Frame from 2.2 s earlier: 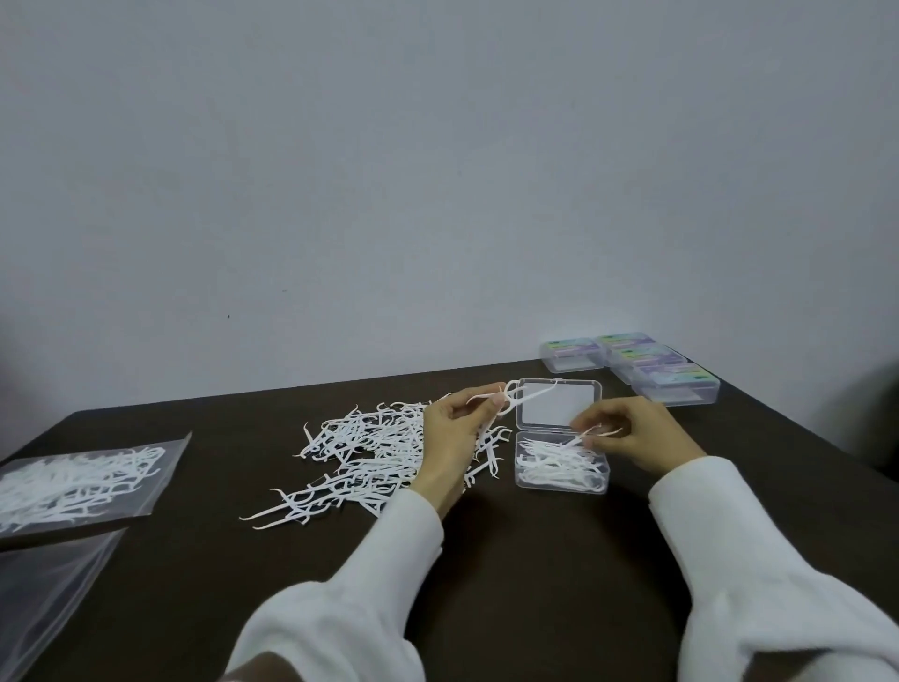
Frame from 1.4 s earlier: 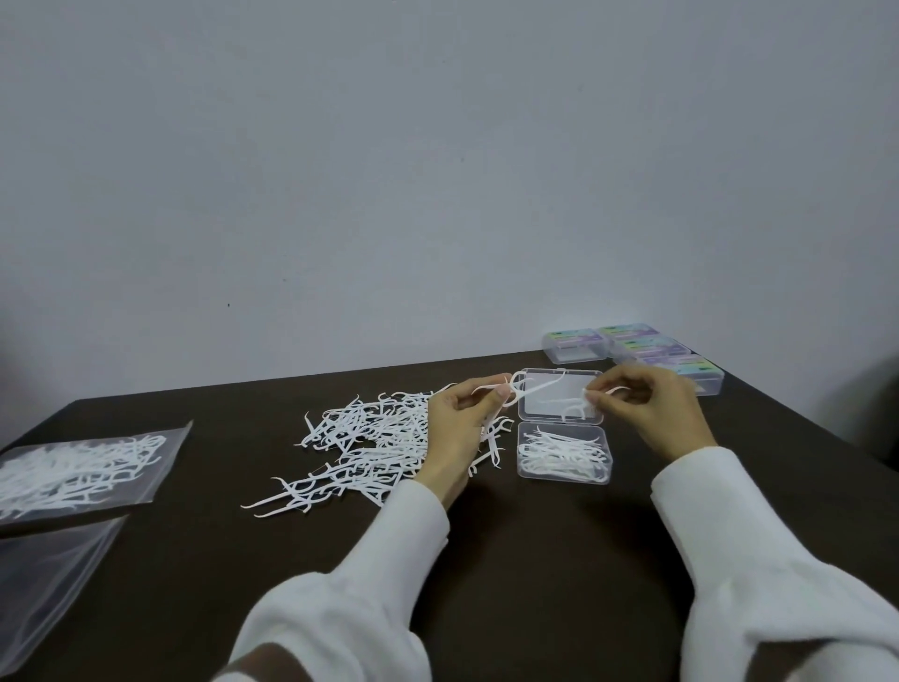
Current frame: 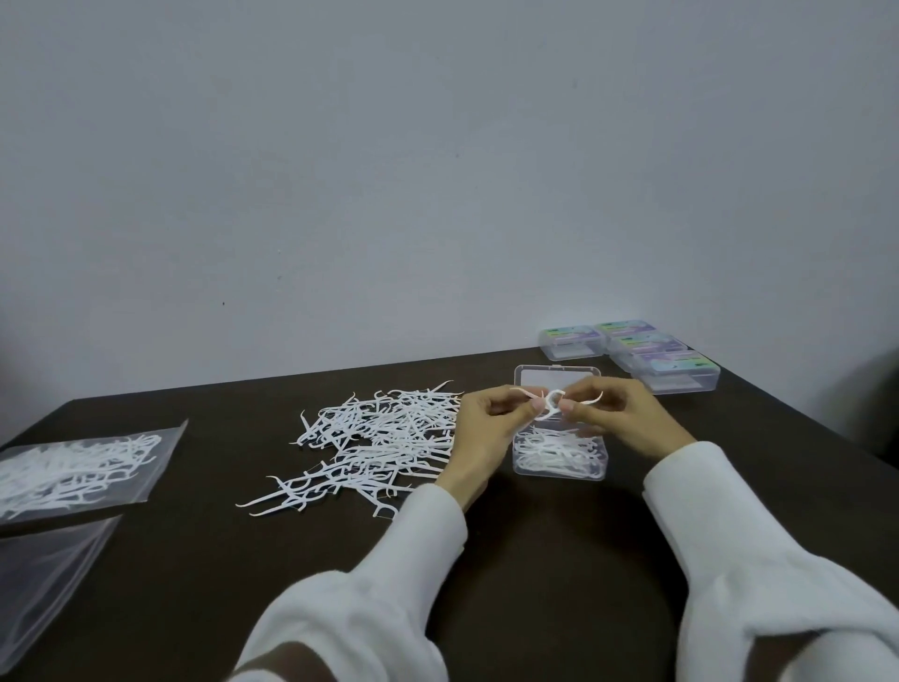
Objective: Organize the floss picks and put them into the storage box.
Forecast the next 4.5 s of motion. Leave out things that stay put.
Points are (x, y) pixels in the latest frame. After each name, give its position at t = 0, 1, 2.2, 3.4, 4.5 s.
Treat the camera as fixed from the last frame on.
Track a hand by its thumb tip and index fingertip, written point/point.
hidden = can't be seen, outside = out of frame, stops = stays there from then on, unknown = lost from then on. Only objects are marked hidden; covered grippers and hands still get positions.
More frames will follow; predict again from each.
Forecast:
small bunch of white floss picks: (541, 402) (550, 402) (550, 429) hidden hidden
white floss pick: (570, 402) (585, 407) (573, 427) hidden hidden
left hand: (545, 404)/(548, 393) (522, 394)/(534, 389) (536, 422)/(536, 412) (335, 482)/(344, 438) (353, 477)/(360, 445)
right hand: (556, 410)/(551, 400) (580, 405)/(582, 403) (565, 428)/(568, 425) (408, 466)/(404, 422) (411, 443)/(404, 430)

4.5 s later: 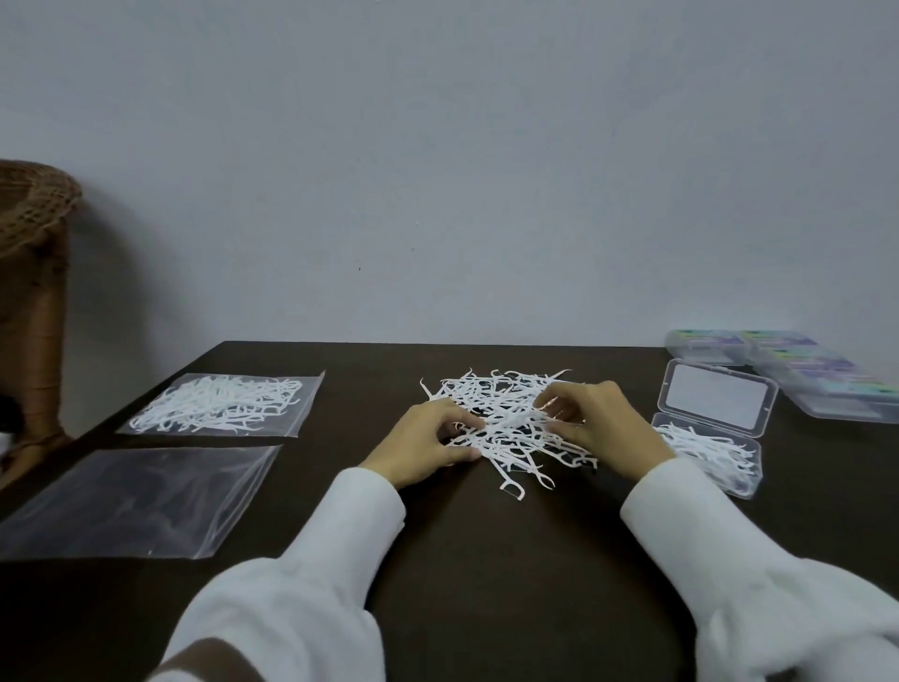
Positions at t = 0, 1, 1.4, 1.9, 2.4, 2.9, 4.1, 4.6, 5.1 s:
tangled bunch of white floss picks: (537, 413) (634, 390) (674, 386) (721, 416) (731, 415) (764, 407) (748, 414) (747, 408) (757, 406)
small bunch of white floss picks: hidden (479, 400) (528, 377) (603, 361) (625, 353) (666, 376) (694, 438) hidden hidden
left hand: (482, 449)/(488, 420) (495, 401)/(489, 396) (533, 377)/(529, 375) (607, 359)/(600, 356) (626, 349)/(619, 351) (666, 382)/(661, 375) (729, 454)/(712, 423) (708, 456)/(701, 428) (674, 436)/(682, 416)
right hand: (541, 426)/(535, 412) (631, 386)/(634, 365) (673, 379)/(677, 368) (721, 419)/(725, 398) (739, 410)/(747, 402) (765, 392)/(770, 386) (751, 415)/(741, 398) (766, 398)/(768, 389) (778, 388)/(778, 379)

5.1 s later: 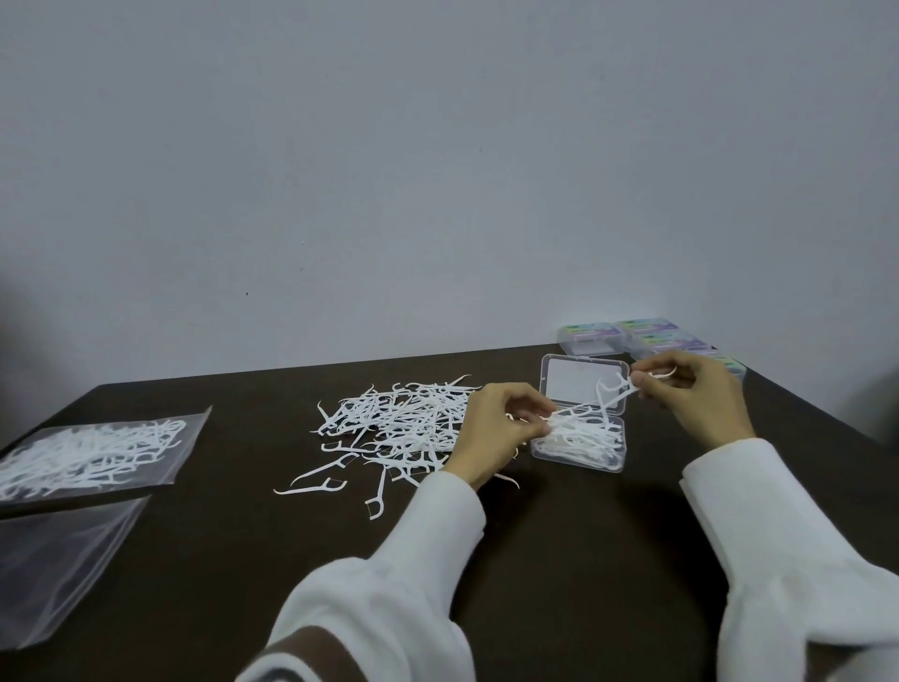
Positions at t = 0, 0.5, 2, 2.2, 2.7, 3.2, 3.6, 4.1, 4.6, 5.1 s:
tangled bunch of white floss picks: (617, 391) (602, 390) (572, 418) (574, 424) hidden hidden hidden hidden hidden hidden
left hand: (549, 428)/(554, 408) (554, 411)/(557, 391) (543, 405)/(538, 389) (552, 410)/(548, 397) (579, 429)/(560, 396) (550, 426)/(571, 398) (542, 418)/(554, 405) (548, 415)/(558, 408) (537, 416)/(584, 409) (548, 409)/(565, 402)
right hand: (631, 373)/(630, 365) (620, 379)/(619, 372) (584, 417)/(573, 412) (588, 418)/(571, 419) (606, 445)/(582, 423) (592, 443)/(589, 432) (590, 425)/(589, 411) (595, 408)/(589, 402) (605, 410)/(596, 398) (587, 425)/(574, 415)

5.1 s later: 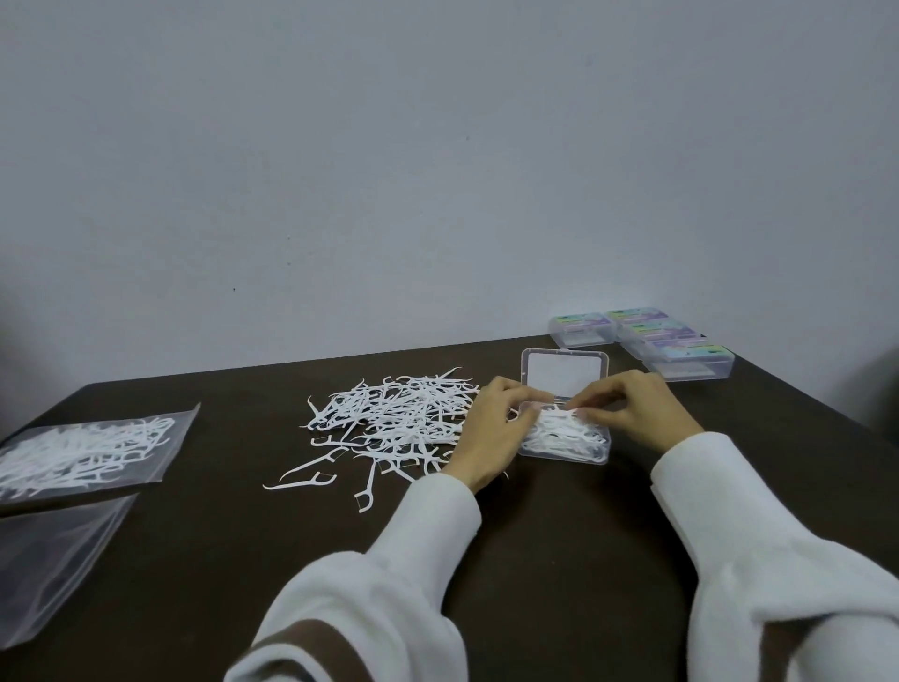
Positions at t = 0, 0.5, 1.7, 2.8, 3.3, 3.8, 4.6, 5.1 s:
left hand: (537, 399)/(554, 392) (532, 407)/(549, 399) (533, 409)/(543, 392) (546, 410)/(541, 400) (536, 402)/(542, 391) (529, 401)/(544, 389) (392, 440)/(393, 412) (394, 445)/(400, 426)
right hand: (576, 414)/(563, 405) (580, 431)/(579, 428) (574, 415)/(564, 407) (579, 408)/(565, 410) (562, 422)/(558, 415) (566, 412)/(559, 405) (439, 441)/(437, 409) (440, 439)/(435, 430)

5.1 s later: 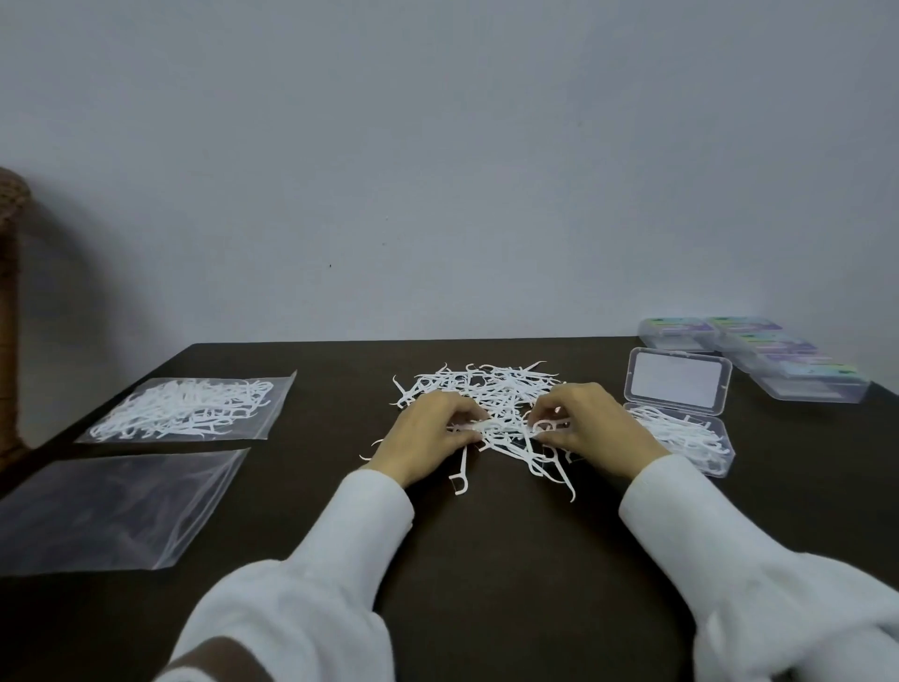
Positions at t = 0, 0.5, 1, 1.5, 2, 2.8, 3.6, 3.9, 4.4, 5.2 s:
small bunch of white floss picks: hidden hidden hidden (476, 424) (476, 405) (604, 370) (654, 378) stops
white floss pick: hidden hidden hidden (545, 421) (563, 396) (691, 398) (702, 400) (727, 387) (678, 406) (678, 418)
left hand: (483, 432)/(489, 414) (474, 415)/(481, 411) (478, 417)/(477, 411) (472, 420)/(470, 418) (470, 402)/(473, 401) (589, 379)/(596, 377) (632, 380)/(640, 369) (625, 379)/(634, 368) stops
right hand: (532, 432)/(526, 422) (540, 416)/(529, 408) (541, 428)/(529, 412) (539, 422)/(536, 417) (556, 396)/(551, 392) (700, 407)/(683, 393) (717, 399)/(706, 388) (736, 383)/(717, 373) (690, 404)/(679, 398) (698, 421)/(683, 413)

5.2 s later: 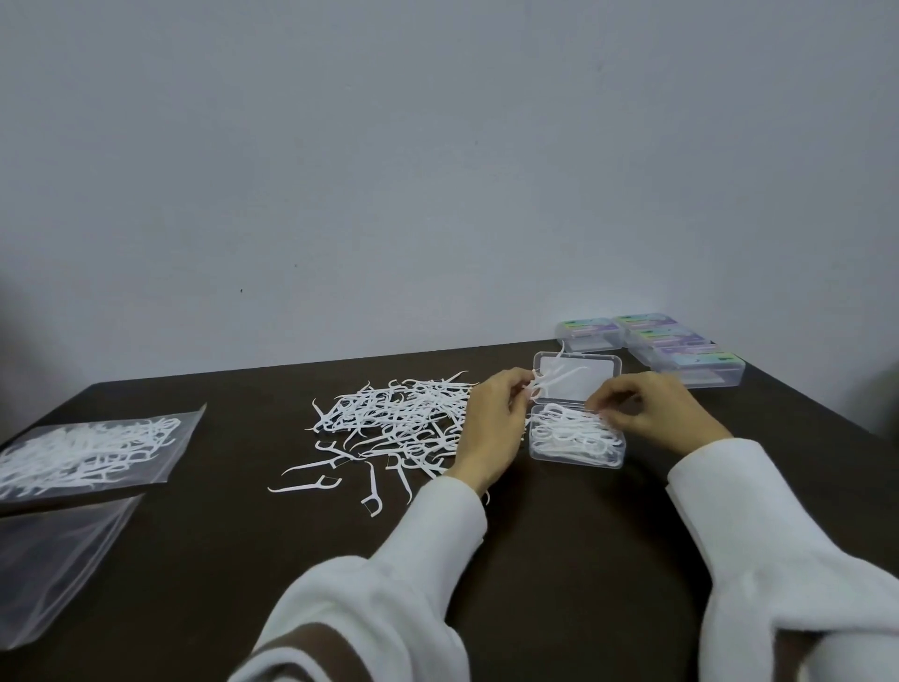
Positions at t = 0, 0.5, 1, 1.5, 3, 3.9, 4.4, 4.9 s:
small bunch of white floss picks: (551, 375) (560, 414) hidden hidden hidden hidden hidden hidden
left hand: (525, 383)/(533, 371) (537, 411)/(557, 372) (507, 398)/(519, 375) (548, 413)/(524, 381) (550, 399)/(534, 384) (553, 406)/(535, 384) (552, 405)/(537, 389) (559, 420)/(539, 388)
right hand: (598, 417)/(583, 411) (610, 405)/(597, 402) (611, 414)/(619, 413) (602, 402)/(594, 401) (599, 396)/(608, 391) (605, 399)/(601, 388) (606, 397)/(601, 392) (606, 406)/(600, 394)

